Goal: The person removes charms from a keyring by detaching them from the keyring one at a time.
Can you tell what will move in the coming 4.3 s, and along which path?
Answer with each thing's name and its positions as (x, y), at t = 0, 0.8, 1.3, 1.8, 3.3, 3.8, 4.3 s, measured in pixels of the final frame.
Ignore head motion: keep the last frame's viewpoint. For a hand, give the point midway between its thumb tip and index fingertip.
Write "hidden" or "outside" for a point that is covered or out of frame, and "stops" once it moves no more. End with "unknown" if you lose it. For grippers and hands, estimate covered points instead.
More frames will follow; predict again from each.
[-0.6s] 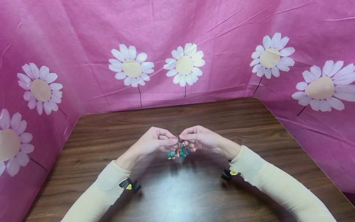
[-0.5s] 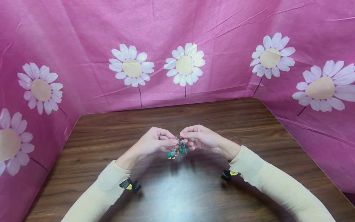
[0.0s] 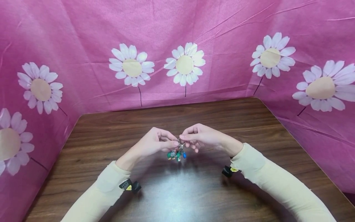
metal keyring with key and charms: (180, 147) (180, 145) (180, 146) (180, 146) (179, 140) (182, 135) (187, 132)
blue figure charm: (184, 155) (183, 151) (183, 152) (184, 152) (181, 149) (182, 145) (185, 141)
left hand: (181, 145) (181, 144) (182, 144) (181, 148) (181, 141) (182, 147) (173, 142)
right hand: (184, 141) (182, 139) (183, 140) (182, 139) (184, 135) (186, 131) (192, 125)

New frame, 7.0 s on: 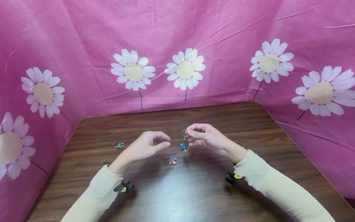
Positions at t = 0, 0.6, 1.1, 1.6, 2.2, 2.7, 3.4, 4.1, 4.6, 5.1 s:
metal keyring with key and charms: (185, 140) (181, 143) (182, 143) (181, 145) (179, 146) (179, 146) (177, 145) stops
blue figure charm: (183, 147) (180, 152) (179, 151) (183, 152) (184, 152) (183, 153) (177, 152) (191, 150) (186, 151) (183, 151)
left hand: (172, 144) (185, 145) (183, 145) (181, 143) (181, 144) (182, 147) (181, 143) (179, 145) (177, 140) (178, 144)
right hand: (190, 134) (184, 136) (185, 135) (184, 137) (184, 138) (183, 141) (180, 146) (182, 142) (181, 141) (180, 146)

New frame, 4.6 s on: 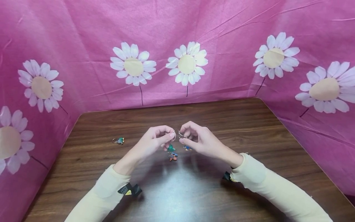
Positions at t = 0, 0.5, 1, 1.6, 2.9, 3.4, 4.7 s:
blue figure charm: (187, 148) (184, 148) (181, 154) (176, 150) (179, 147) (176, 142) (174, 146)
left hand: (179, 137) (180, 141) (181, 145) (181, 143) (182, 140) (180, 137) (179, 139)

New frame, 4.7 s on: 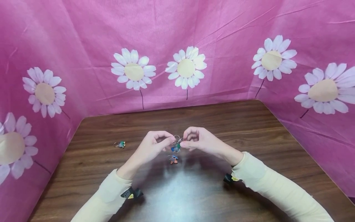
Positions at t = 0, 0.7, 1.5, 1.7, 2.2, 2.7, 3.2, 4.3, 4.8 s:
metal keyring with key and charms: (177, 141) (179, 149) (181, 150) (181, 150) (180, 144) (182, 150) (182, 148) (180, 149) (181, 152)
blue figure charm: (174, 149) (177, 153) (177, 155) (178, 155) (179, 151) (178, 156) (178, 156) (178, 156) (180, 159)
left hand: (179, 141) (180, 146) (181, 148) (182, 148) (181, 146) (181, 149) (182, 149) (181, 150) (181, 153)

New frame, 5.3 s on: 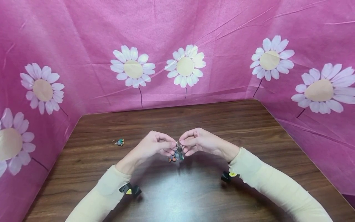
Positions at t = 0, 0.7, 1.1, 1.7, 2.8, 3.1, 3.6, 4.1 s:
metal keyring with key and charms: (179, 148) (183, 146) (189, 143) (193, 146) (187, 144) (184, 144) (183, 140) (176, 133)
blue figure charm: (178, 156) (173, 158) (154, 151) (120, 164) (118, 154) stops
left hand: (180, 147) (177, 148) (154, 144) (120, 156) (112, 152) (111, 150) (123, 144) (176, 138)
right hand: (183, 145) (187, 138) (194, 137) (198, 141) (193, 140) (190, 140) (189, 136) (181, 132)

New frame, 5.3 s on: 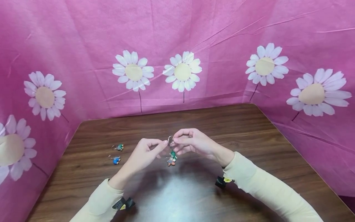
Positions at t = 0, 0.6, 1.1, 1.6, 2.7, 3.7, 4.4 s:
metal keyring with key and charms: (172, 146) (172, 141) (170, 140) (169, 142) (169, 143) (172, 154) (171, 151)
left hand: (171, 147) (178, 148) (172, 141) (170, 140) (172, 142) (174, 152) (174, 149)
right hand: (176, 142) (178, 139) (177, 138) (177, 141) (175, 140) (177, 152) (177, 149)

